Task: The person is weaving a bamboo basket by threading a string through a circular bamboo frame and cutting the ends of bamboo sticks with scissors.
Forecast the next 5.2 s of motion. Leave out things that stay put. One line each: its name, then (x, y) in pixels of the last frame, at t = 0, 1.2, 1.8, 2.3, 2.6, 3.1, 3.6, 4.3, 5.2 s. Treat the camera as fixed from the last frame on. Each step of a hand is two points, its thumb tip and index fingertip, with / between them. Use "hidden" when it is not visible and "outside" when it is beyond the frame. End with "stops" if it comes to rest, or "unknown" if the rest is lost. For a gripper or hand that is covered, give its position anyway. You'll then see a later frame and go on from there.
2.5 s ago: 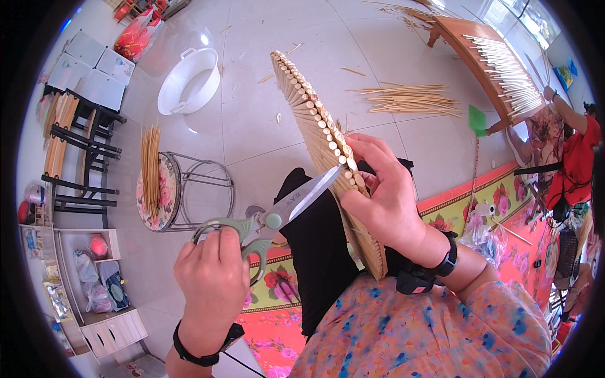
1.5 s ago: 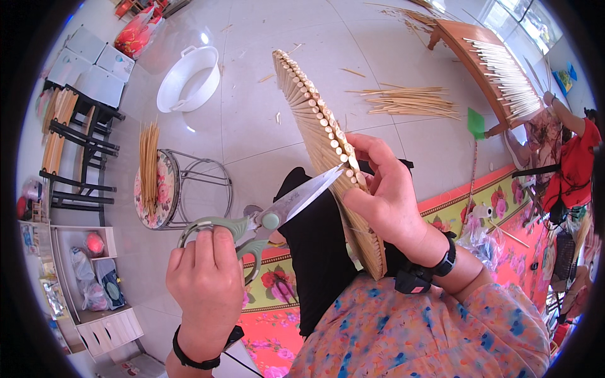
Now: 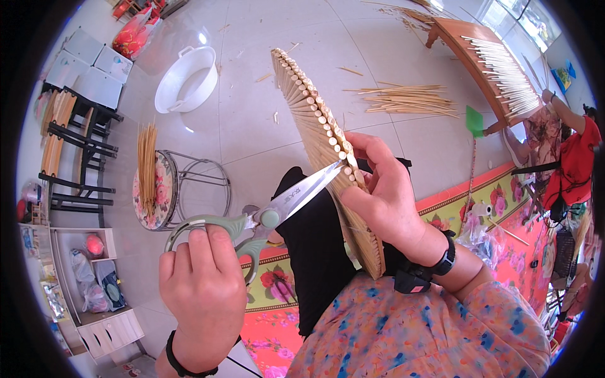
left hand: (211, 250)/(210, 236) (219, 246)/(217, 229) (210, 268)/(206, 244) (220, 255)/(219, 242) (239, 256)/(233, 239) (220, 247)/(216, 234) (230, 248)/(227, 240) (231, 243)/(228, 237) (244, 251)/(236, 250)

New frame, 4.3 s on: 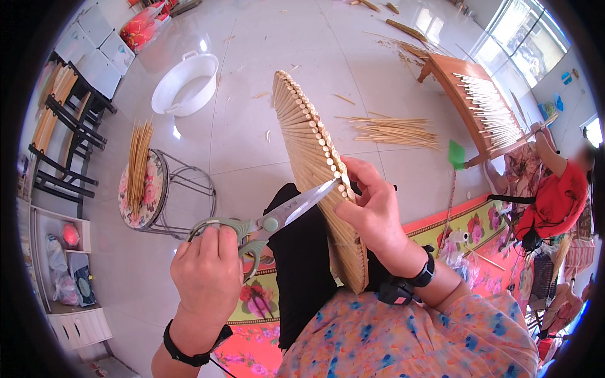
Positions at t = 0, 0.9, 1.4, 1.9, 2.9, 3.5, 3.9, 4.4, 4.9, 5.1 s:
left hand: (227, 249)/(226, 242) (238, 258)/(233, 255) (231, 262)/(223, 244) (222, 244)/(221, 238) (225, 249)/(222, 235) (233, 251)/(228, 239) (221, 239)/(221, 233) (216, 239)/(215, 227) (227, 236)/(225, 228) (223, 237)/(224, 229)

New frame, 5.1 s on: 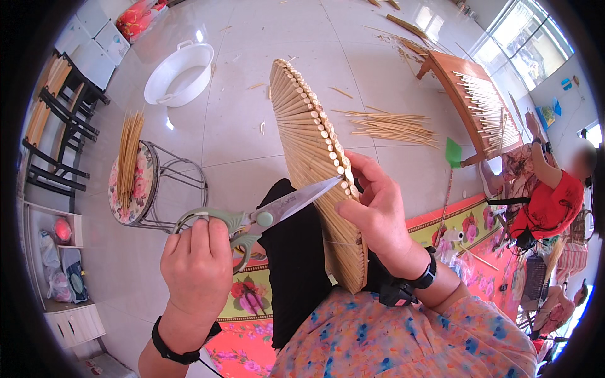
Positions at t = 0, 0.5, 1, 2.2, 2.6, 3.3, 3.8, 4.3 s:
green-handled scissors: (263, 219) (261, 223) (197, 231) (285, 241) (281, 232) (268, 227) (265, 223) (263, 228)
left hand: (214, 236)/(214, 228) (208, 240)/(207, 231) (224, 247)/(212, 226) (303, 293)/(296, 262) (264, 260)/(250, 239) (217, 244)/(217, 233) (211, 249)/(204, 227) (215, 244)/(210, 231)
right hand: (338, 203)/(336, 153) (337, 205)/(336, 153) (338, 202)/(341, 152) (364, 163)/(356, 157) (357, 164)/(351, 158) (349, 172)/(349, 171) (348, 172)/(350, 174) (351, 173)/(354, 179)

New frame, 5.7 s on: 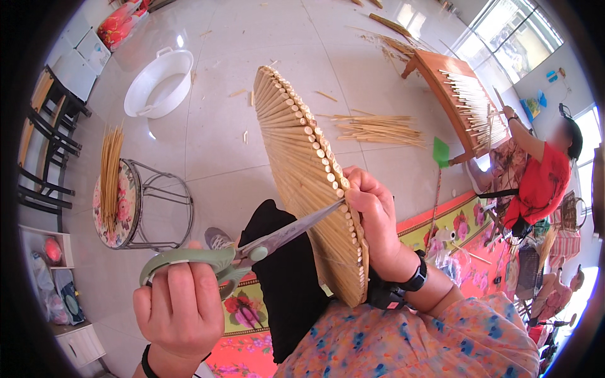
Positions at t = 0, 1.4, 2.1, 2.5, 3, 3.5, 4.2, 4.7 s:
green-handled scissors: (256, 253) (255, 249) (249, 250) (251, 251) (256, 261) (239, 259) (251, 255) (251, 257)
left hand: (188, 265)/(185, 252) (187, 267)/(185, 247) (188, 258)/(185, 248) (189, 255)/(183, 251) (191, 290)/(187, 270) (192, 288)/(182, 260) (190, 282)/(184, 253) (186, 276)/(181, 257)
right hand: (345, 194)/(351, 202) (345, 197)/(350, 210) (341, 197)/(354, 210) stops

